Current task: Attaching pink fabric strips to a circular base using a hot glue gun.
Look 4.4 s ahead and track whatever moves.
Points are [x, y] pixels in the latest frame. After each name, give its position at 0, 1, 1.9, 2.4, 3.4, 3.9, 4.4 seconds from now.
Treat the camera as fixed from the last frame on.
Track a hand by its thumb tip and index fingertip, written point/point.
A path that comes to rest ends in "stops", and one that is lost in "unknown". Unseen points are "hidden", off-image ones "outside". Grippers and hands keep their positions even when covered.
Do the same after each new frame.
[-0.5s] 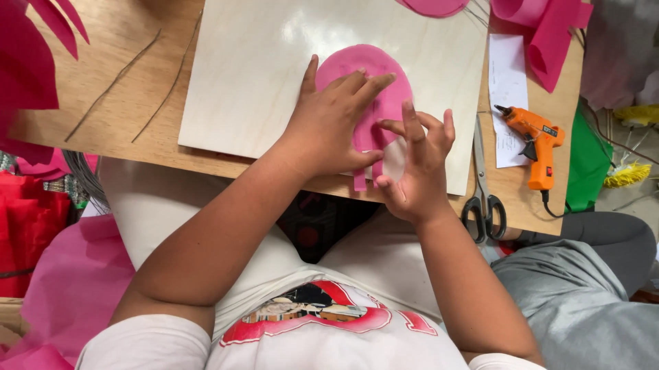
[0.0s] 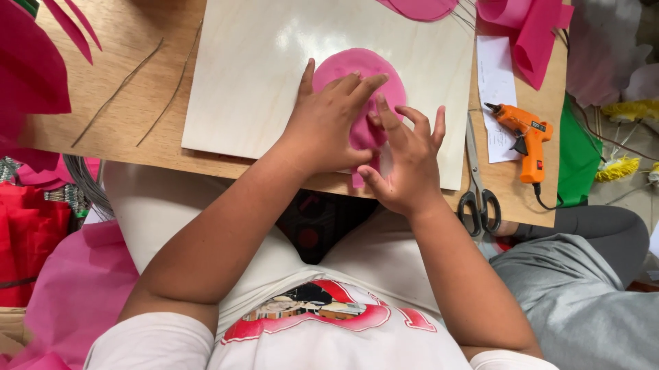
narrow pink fabric strip: [375, 140] [375, 140] [375, 140] [376, 161] [375, 108] [376, 108] [374, 102]
left hand: [371, 152]/[383, 81] [370, 139]/[375, 91] [353, 106]/[371, 85] [363, 167]/[390, 154] [371, 107]/[376, 93] [364, 121]/[370, 109] [364, 126]/[370, 111]
right hand: [357, 168]/[380, 99] [359, 177]/[381, 104] [383, 160]/[398, 105] [430, 144]/[442, 126] [390, 149]/[384, 128] [386, 150]/[381, 121] [488, 181]/[499, 162]

